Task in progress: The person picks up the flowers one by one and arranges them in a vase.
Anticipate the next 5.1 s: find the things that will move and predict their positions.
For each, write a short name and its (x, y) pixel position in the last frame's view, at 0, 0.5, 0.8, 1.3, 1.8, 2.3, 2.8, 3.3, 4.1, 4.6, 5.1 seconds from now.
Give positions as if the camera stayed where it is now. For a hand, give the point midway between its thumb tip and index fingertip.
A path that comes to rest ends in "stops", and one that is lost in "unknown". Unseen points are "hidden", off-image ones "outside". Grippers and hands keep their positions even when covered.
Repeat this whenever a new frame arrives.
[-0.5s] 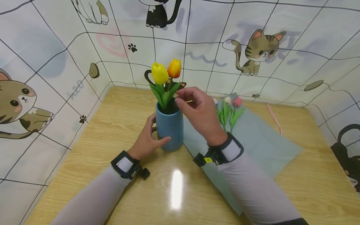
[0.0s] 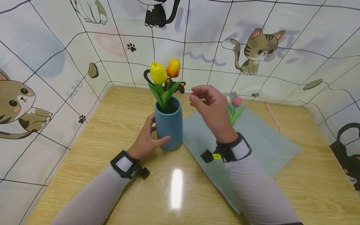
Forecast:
white tulip: hidden (221, 123) (221, 123) (221, 123) (221, 123) (222, 123) (222, 124) (223, 124) (233, 104) (246, 100) (249, 98)
right hand: (193, 94) (219, 95) (227, 99) (230, 109) (225, 120) (225, 124) (225, 126) (227, 125) (234, 108) (243, 102) (246, 102)

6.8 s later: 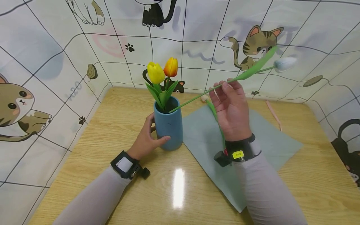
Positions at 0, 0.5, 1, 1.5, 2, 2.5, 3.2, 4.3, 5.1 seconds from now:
white tulip: (233, 81) (222, 77) (196, 81) (183, 81) (171, 101) (175, 105) (179, 103) stops
right hand: (229, 81) (211, 83) (186, 92) (178, 96) (175, 97) (176, 99) (191, 97) (231, 101) (233, 120)

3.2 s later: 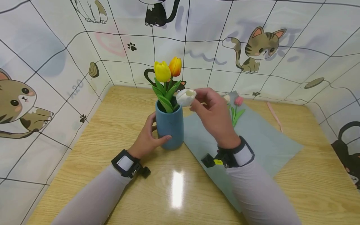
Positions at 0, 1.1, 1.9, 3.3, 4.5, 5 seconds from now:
deep pink tulip: (234, 123) (234, 123) (234, 123) (242, 124) (262, 95) (270, 91)
right hand: (193, 97) (233, 102) (234, 121) (241, 130) (256, 107) (261, 101)

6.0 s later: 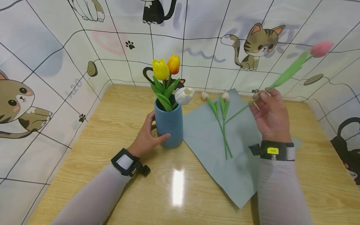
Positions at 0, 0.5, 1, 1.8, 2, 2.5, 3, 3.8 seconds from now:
deep pink tulip: (272, 87) (260, 77) (241, 63) (230, 60) (218, 63) (199, 67) (189, 70) (177, 81)
right hand: (265, 93) (251, 82) (230, 70) (215, 71) (206, 74) (188, 86) (182, 90) (182, 92)

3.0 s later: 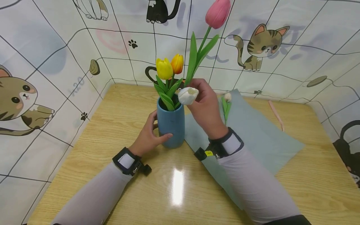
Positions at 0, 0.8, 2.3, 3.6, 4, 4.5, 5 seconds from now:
deep pink tulip: (192, 70) (180, 81) (183, 83) stops
right hand: (185, 89) (185, 92) (221, 102) (229, 116) (228, 121) (228, 124) (229, 124)

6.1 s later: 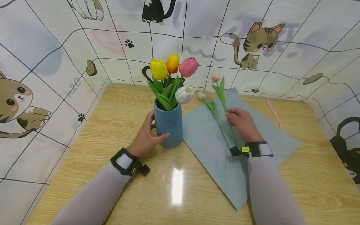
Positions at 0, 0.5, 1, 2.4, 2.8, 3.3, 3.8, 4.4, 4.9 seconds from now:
pale pink tulip: (226, 111) (237, 100) (242, 98) (241, 73) (237, 67) (229, 64) (228, 60) (237, 59) (214, 66)
right hand: (228, 112) (236, 105) (240, 104) (236, 76) (230, 72) (214, 76) (216, 72) (223, 69) (201, 81)

